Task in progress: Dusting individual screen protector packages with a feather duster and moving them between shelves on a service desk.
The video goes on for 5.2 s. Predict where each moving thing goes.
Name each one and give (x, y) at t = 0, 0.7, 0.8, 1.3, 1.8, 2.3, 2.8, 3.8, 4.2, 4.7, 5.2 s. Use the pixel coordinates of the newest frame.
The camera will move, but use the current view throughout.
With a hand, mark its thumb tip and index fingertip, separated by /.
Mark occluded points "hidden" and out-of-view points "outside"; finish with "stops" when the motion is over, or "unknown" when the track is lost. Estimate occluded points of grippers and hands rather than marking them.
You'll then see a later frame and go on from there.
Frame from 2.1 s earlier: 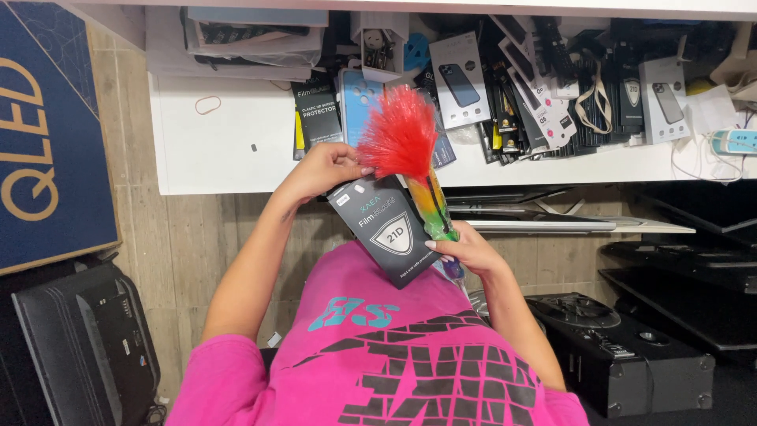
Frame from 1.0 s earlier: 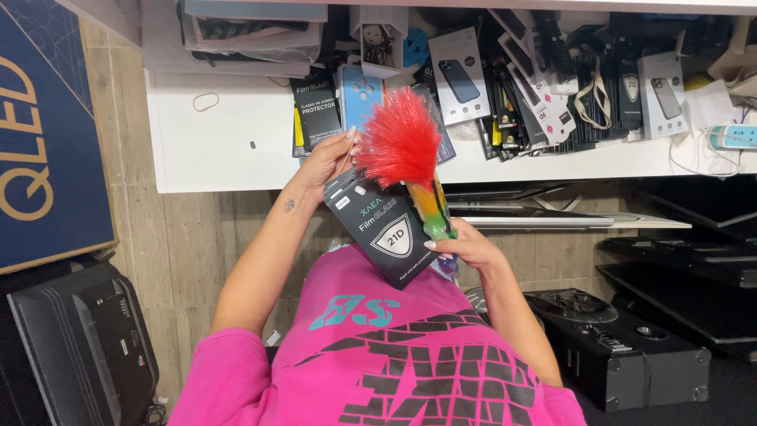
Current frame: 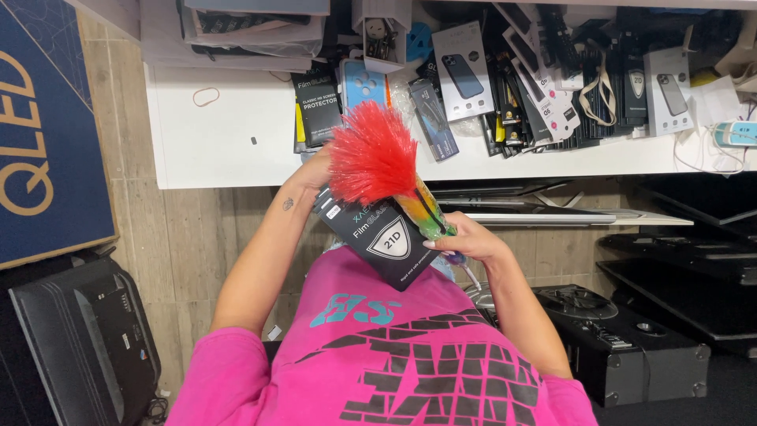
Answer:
red feather duster with rainbow handle: (408, 195) (429, 193) (432, 193) (406, 198) (417, 187) (418, 180) (450, 162) (480, 158) (527, 177) (539, 177) (578, 193)
stack of black 21D screen protector packages: (378, 234) (387, 228) (389, 229) (372, 234) (384, 221) (383, 218) (409, 191) (396, 155) (393, 122) (397, 125) (402, 126)
left hand: (365, 165)/(372, 162) (357, 173)/(372, 173) (356, 185)/(372, 180) (358, 178)/(369, 159) (376, 167)/(374, 148) (367, 168)/(365, 158) (256, 121)/(257, 114) (390, 159)/(373, 151) (383, 125)/(366, 119) (384, 126)/(361, 125) (401, 133)/(371, 123)
right hand: (425, 253)/(437, 253) (430, 250)/(440, 250) (430, 250)/(441, 251) (419, 249)/(431, 250) (421, 245)/(428, 244) (423, 239)/(428, 239) (440, 225)/(443, 224) (460, 209)/(456, 195) (494, 222)/(489, 208) (514, 227)/(506, 213) (556, 244)/(546, 230)

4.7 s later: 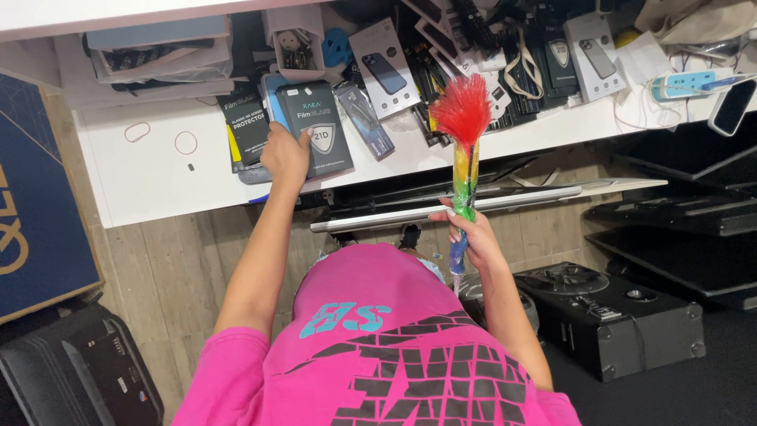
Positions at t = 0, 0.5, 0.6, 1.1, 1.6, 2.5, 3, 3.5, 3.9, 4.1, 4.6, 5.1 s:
red feather duster with rainbow handle: (465, 160) (506, 169) (514, 169) (526, 172) (492, 192) (522, 177) (513, 209) (516, 229) (544, 181) (540, 184) (527, 206) (520, 206)
stack of black 21D screen protector packages: (315, 130) (323, 130) (323, 128) (337, 143) stops
single black 21D screen protector package: hidden hidden hidden (388, 161) (464, 221) (453, 221) (460, 224) (464, 209) (463, 209) (464, 211) (459, 205) (463, 199)
left hand: (310, 133)/(287, 135) (332, 137)/(298, 132) (329, 133)/(300, 131) (389, 174)/(381, 160) (448, 223)/(469, 197) (416, 220)/(465, 197) (424, 219)/(470, 190) (436, 204)/(482, 188) (431, 200)/(472, 185) (431, 202)/(477, 179) (429, 202)/(475, 182) (434, 202)/(470, 175)
right hand: (448, 212)/(442, 200) (493, 223)/(485, 210) (501, 224)/(493, 213) (522, 231)/(514, 222) (506, 248)/(494, 239) (593, 225)/(555, 211) (594, 231)/(548, 220) (605, 236)/(557, 224) (619, 229)/(572, 210) (618, 226)/(579, 202) (612, 227)/(574, 209) (600, 234)/(567, 215)

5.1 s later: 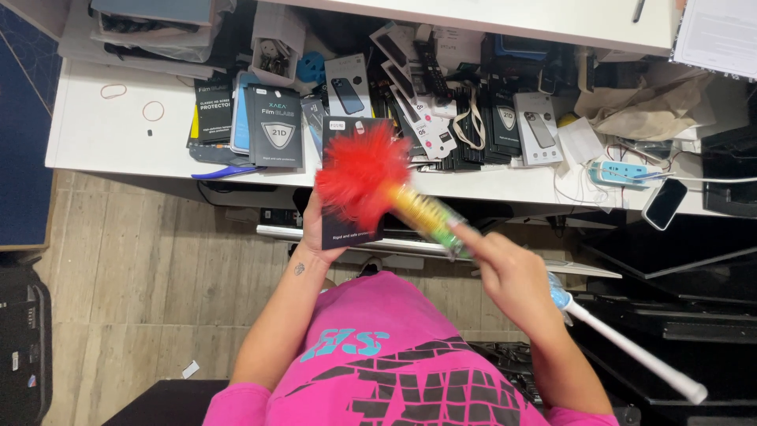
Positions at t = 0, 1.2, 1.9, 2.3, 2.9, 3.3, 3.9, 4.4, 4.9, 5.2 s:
red feather duster with rainbow handle: (414, 208) (383, 268) (385, 266) (382, 243) (425, 169) (421, 161) (395, 201) (407, 189) (390, 230) (401, 232)
single black 21D screen protector package: (355, 182) (332, 155) (338, 161) (338, 159) (351, 181) (353, 185) (351, 205) (347, 172) (331, 153) (332, 151)
left hand: (322, 174)/(369, 164) (306, 168)/(353, 141) (317, 184)/(343, 150) (316, 179)/(345, 154) (325, 190)/(353, 165) (334, 193)/(357, 163) (326, 185)/(357, 162) (314, 180)/(346, 165) (298, 168)/(341, 155) (301, 161)/(353, 150)
right hand: (482, 251)/(453, 224) (454, 302)/(429, 273) (451, 280)/(428, 259) (446, 269)/(423, 247) (455, 240)/(434, 213) (452, 226)/(436, 201) (450, 232)/(434, 206) (448, 247)/(428, 225) (450, 262)/(429, 240) (455, 271)/(429, 253)

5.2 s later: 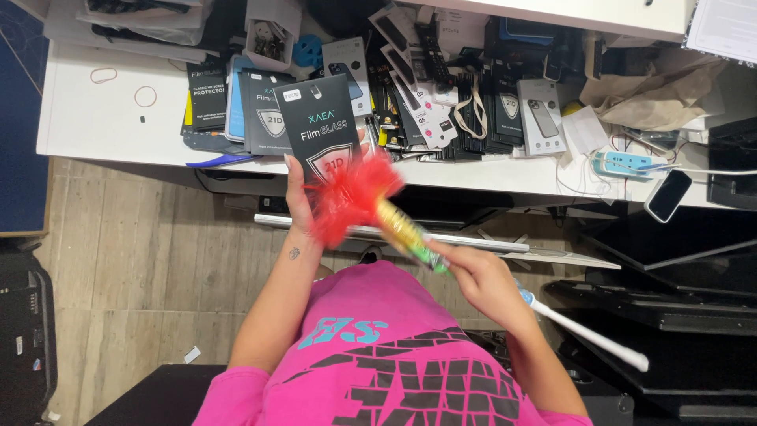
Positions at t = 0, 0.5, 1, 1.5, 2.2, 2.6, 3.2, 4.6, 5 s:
red feather duster with rainbow handle: (396, 225) (421, 231) (450, 171) (438, 194) (406, 205) (392, 224) (401, 214) (412, 209) (400, 212)
single black 21D screen protector package: (324, 142) (348, 167) (347, 175) (350, 173) (368, 162) (357, 164) (341, 152) (318, 166) (287, 156)
left hand: (292, 152)/(346, 141) (303, 156)/(352, 150) (312, 158)/(365, 151) (317, 166)/(365, 163) (325, 175)/(375, 165) (316, 162)/(375, 163) (305, 162)/(358, 160) (301, 181)/(343, 159) (258, 165)/(299, 130)
right hand: (450, 265)/(425, 246) (507, 243)/(467, 230) (529, 237)/(484, 208) (530, 239)/(480, 213) (511, 222)/(462, 192) (481, 242)/(438, 223) (465, 261)/(427, 243) (466, 267)/(436, 243) (454, 264)/(432, 239)

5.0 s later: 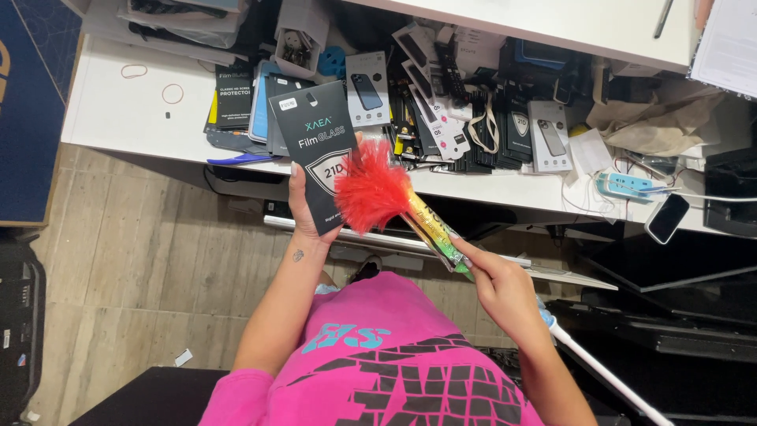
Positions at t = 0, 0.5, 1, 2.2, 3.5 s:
red feather duster with rainbow handle: (420, 217) (343, 209) (276, 194) (280, 150) (246, 208)
single black 21D screen protector package: (322, 155) (284, 123) (230, 112) (215, 131) (185, 105)
left hand: (295, 162)/(333, 132) (250, 133)/(293, 114) (193, 102)/(254, 100) (166, 107)/(229, 111) (141, 95)/(224, 105)
right hand: (471, 269)/(450, 243) (401, 248)/(376, 227) (352, 220)/(323, 193) (324, 222)/(292, 190) (326, 242)/(292, 209)

